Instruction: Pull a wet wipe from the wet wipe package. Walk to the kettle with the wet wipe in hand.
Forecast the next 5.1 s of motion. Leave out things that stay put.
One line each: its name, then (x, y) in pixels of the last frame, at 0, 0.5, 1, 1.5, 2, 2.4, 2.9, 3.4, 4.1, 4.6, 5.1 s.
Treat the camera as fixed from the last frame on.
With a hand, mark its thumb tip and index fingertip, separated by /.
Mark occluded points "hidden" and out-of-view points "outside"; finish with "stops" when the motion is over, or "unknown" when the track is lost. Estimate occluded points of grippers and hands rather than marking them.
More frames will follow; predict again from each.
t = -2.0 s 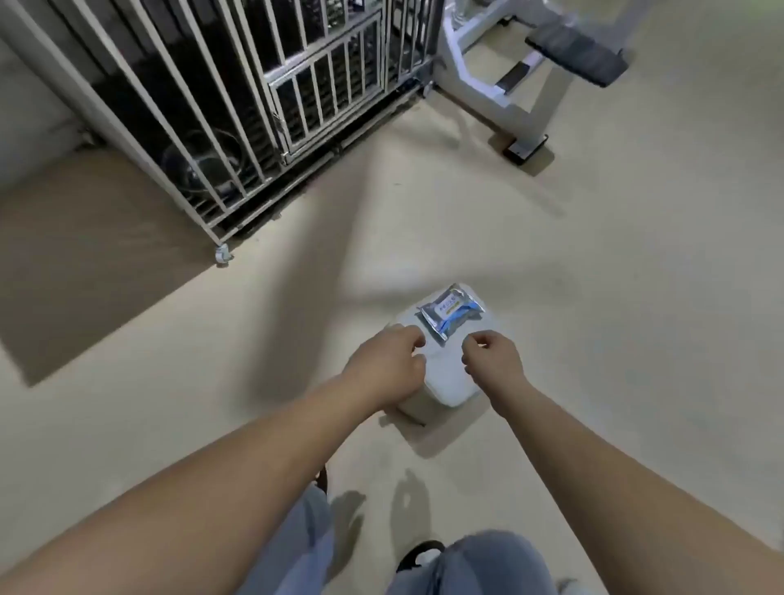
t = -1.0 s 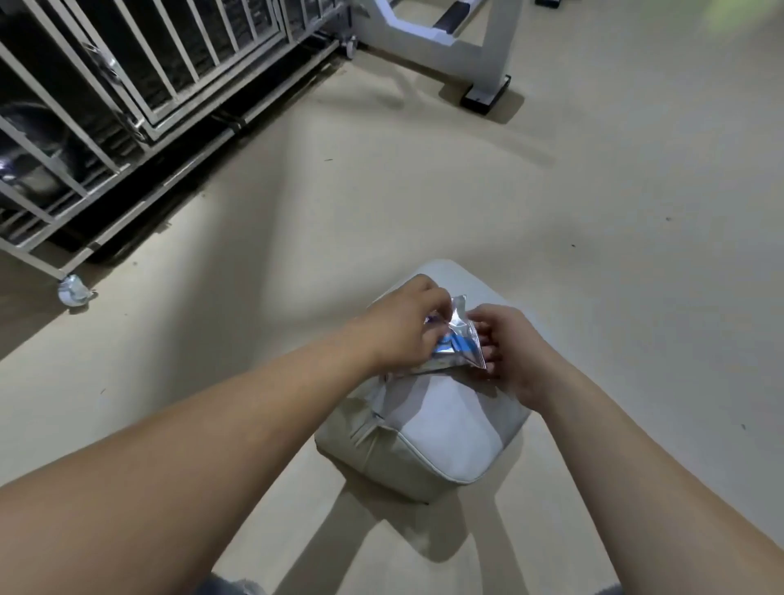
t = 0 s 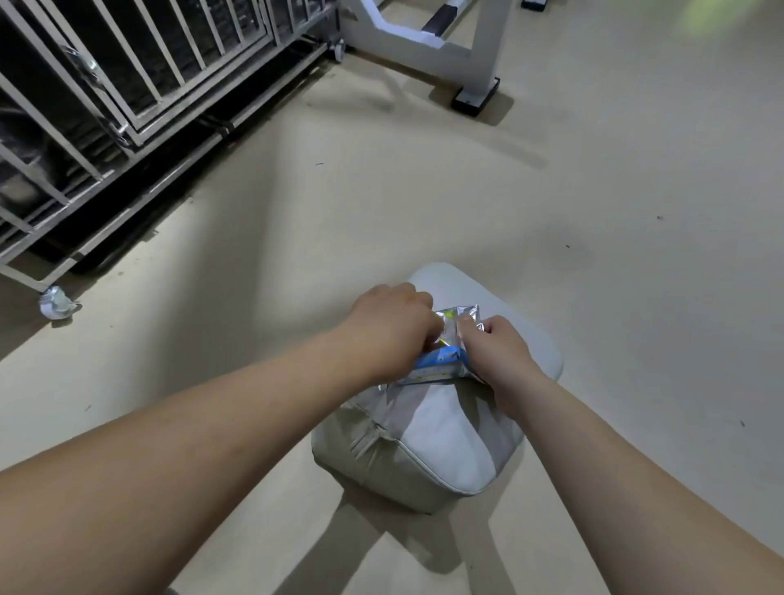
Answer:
silver and blue wet wipe package: (436, 348) (452, 352) (430, 353) (429, 358) (430, 358) (430, 358) (430, 358) (430, 358) (430, 358) (430, 358) hidden
white wet wipe: hidden hidden hidden (415, 341) (444, 319) (435, 306) (433, 311) (442, 290) hidden hidden hidden
left hand: (428, 332)/(435, 332) (428, 333)/(427, 333) (423, 331)/(415, 335) (409, 317)/(406, 320) (434, 311)/(435, 303) (433, 305)/(438, 305) (419, 307)/(428, 309) (460, 298)/(457, 289) unknown
right hand: (467, 312)/(473, 340) (458, 319)/(470, 337) (453, 316)/(455, 334) (444, 320)/(446, 338) (447, 297)/(460, 293) (445, 300)/(444, 294) (446, 301)/(436, 297) (453, 300)/(456, 289) unknown

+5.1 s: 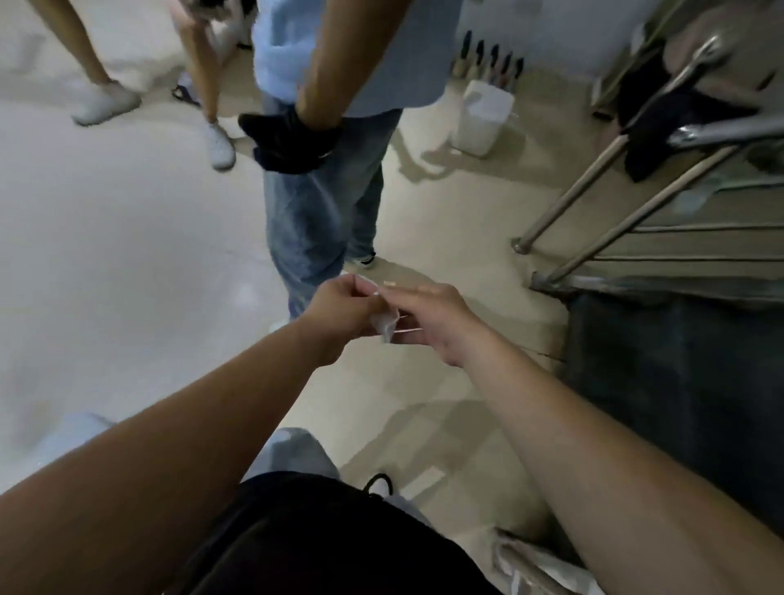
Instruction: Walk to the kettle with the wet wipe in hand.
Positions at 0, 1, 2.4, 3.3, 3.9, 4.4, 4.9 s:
white wet wipe: (385, 314) (600, 103) outside outside outside (522, 37) (508, 36)
left hand: (391, 305)/(384, 299) (597, 83)/(599, 86) outside outside outside (533, 20)/(527, 34) (510, 24)/(504, 36)
right hand: (380, 295)/(381, 300) (608, 121)/(608, 112) outside outside outside (528, 38)/(524, 43) (529, 39)/(524, 50)

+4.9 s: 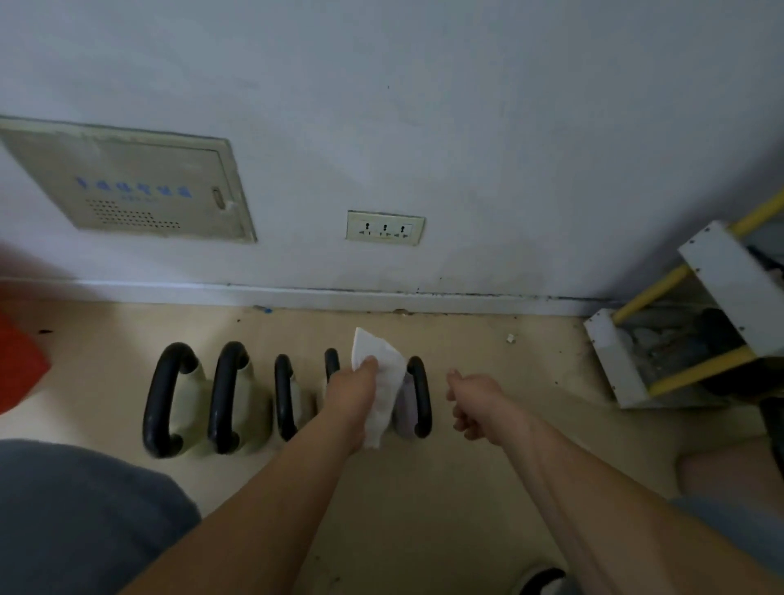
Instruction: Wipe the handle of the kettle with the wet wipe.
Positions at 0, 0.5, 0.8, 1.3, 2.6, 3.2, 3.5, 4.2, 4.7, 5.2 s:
white wet wipe: (380, 383) (377, 378) (427, 329) (443, 386) (444, 368) (439, 366) (427, 383) (412, 477) (416, 456) (403, 449)
small pink kettlebell with black handle: (414, 399) (414, 399) (418, 399) hidden (420, 416) (418, 419) (424, 402) (411, 489) (402, 527) (400, 517)
left hand: (375, 353)/(367, 368) (365, 349)/(363, 355) (418, 337)/(424, 331) (437, 398)/(434, 364) (456, 354)/(445, 369) (442, 362)/(427, 349) (435, 385)/(423, 368) (415, 480)/(428, 470) (417, 456)/(430, 454) (408, 452)/(417, 461)
right hand: (455, 370)/(450, 402) (426, 393)/(431, 405) (418, 402)/(416, 411) (423, 402)/(418, 390) (438, 410)/(437, 407) (426, 423)/(416, 427) (426, 434)/(413, 426) (412, 461)/(404, 477) (428, 486)/(405, 493) (427, 487)/(403, 489)

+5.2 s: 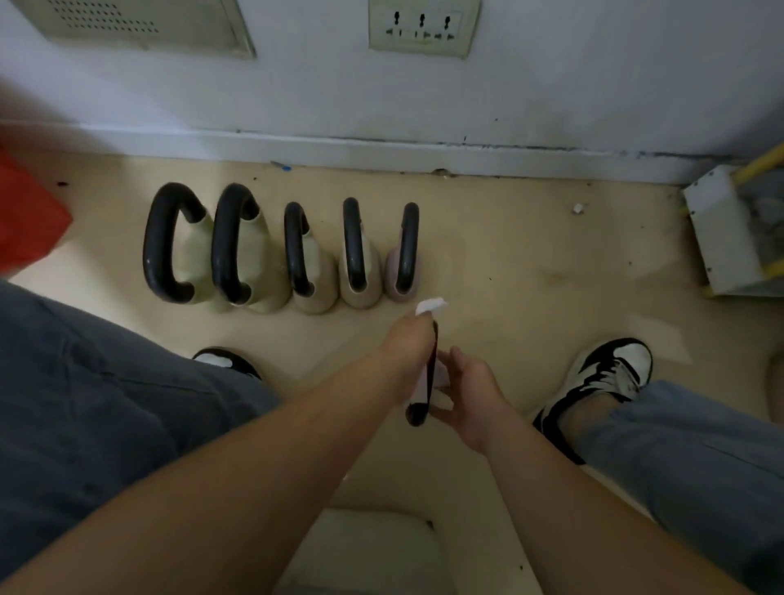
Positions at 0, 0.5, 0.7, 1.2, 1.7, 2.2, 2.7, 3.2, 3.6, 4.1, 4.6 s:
white wet wipe: (429, 308) (354, 323) (388, 313) (410, 323) (384, 340) (386, 321) (414, 316) (421, 313) (432, 389) (412, 354) (426, 324)
small pink kettlebell with black handle: (423, 380) (414, 372) (415, 375) (419, 374) (432, 402) (413, 374) (431, 397) (422, 371) (416, 369) (423, 353) (420, 353)
left hand: (434, 311)/(445, 323) (362, 319)/(361, 325) (390, 301)/(393, 310) (400, 328)/(406, 336) (445, 353)/(439, 364) (388, 319)/(390, 335) (418, 306)/(413, 312) (427, 307)/(437, 337) (412, 343)/(431, 357) (420, 348)/(432, 352) (433, 388)/(440, 348)
right hand: (455, 352)/(428, 353) (403, 359)/(410, 357) (408, 380)/(405, 363) (412, 391)/(424, 397) (425, 383)/(422, 382) (403, 389)/(418, 400) (421, 382)/(411, 374) (405, 379)/(414, 355) (427, 361)/(409, 372) (461, 331)/(419, 365) (469, 345)/(465, 363)

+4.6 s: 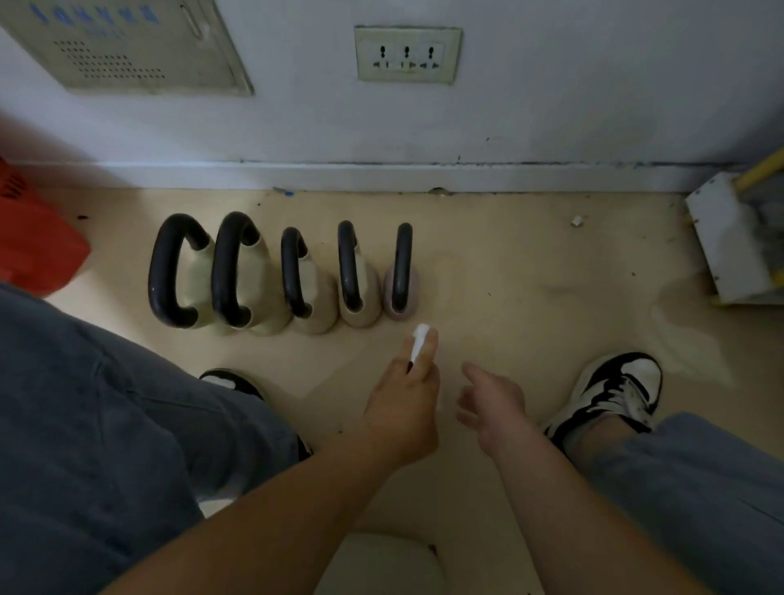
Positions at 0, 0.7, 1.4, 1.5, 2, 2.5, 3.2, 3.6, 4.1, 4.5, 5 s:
white wet wipe: (420, 342) (398, 353) (405, 345) (409, 344) (400, 393) (407, 341) (444, 384) (475, 364) (434, 390) (471, 421) (422, 476)
small pink kettlebell with black handle: (415, 372) (407, 394) (406, 404) (410, 393) (411, 374) (418, 391) (429, 370) (447, 362) (426, 366) (428, 374) (428, 374)
left hand: (428, 407)/(435, 366) (397, 423)/(405, 398) (377, 438)/(407, 391) (376, 436)/(408, 374) (394, 413)/(390, 396) (380, 403)/(385, 367) (402, 410)/(410, 391) (421, 419)/(424, 391) (422, 411)/(427, 406) (414, 428)/(422, 419) (432, 433)/(416, 432)
right hand: (464, 363)/(462, 381) (401, 344)/(417, 332) (407, 346)/(431, 350) (405, 348)/(429, 345) (403, 393)/(436, 369) (406, 350)/(409, 350) (437, 390)/(453, 393) (470, 361)/(494, 369) (421, 398)/(446, 382) (469, 409)/(475, 409) (440, 428)/(413, 465)

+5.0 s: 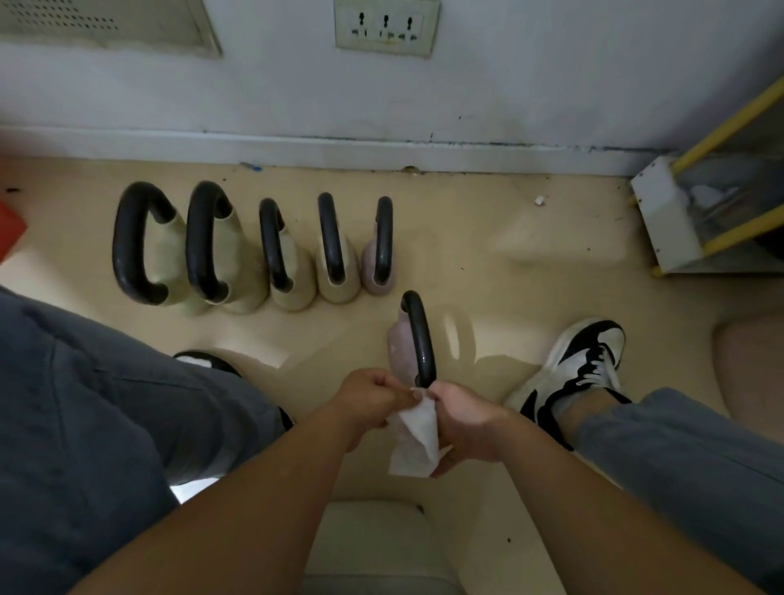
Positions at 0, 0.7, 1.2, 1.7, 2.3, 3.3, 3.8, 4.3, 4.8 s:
white wet wipe: (414, 436) (391, 356) (400, 338) (410, 321) (375, 277) (402, 274) (443, 371) (425, 362) (407, 353)
left hand: (423, 394)/(407, 394) (382, 333)/(389, 337) (417, 353)/(428, 362) (422, 314)/(430, 330) (377, 269)/(385, 270) (427, 310)/(421, 314) (423, 405)/(421, 408) (397, 446)/(402, 440) (406, 344)/(422, 355)
right hand: (429, 391)/(403, 428) (434, 351)/(420, 354) (434, 345)/(420, 352) (441, 338)/(417, 350) (428, 335)/(419, 339) (419, 344)/(419, 345) (453, 334)/(437, 345) (442, 334)/(430, 347) (437, 345)/(419, 347)

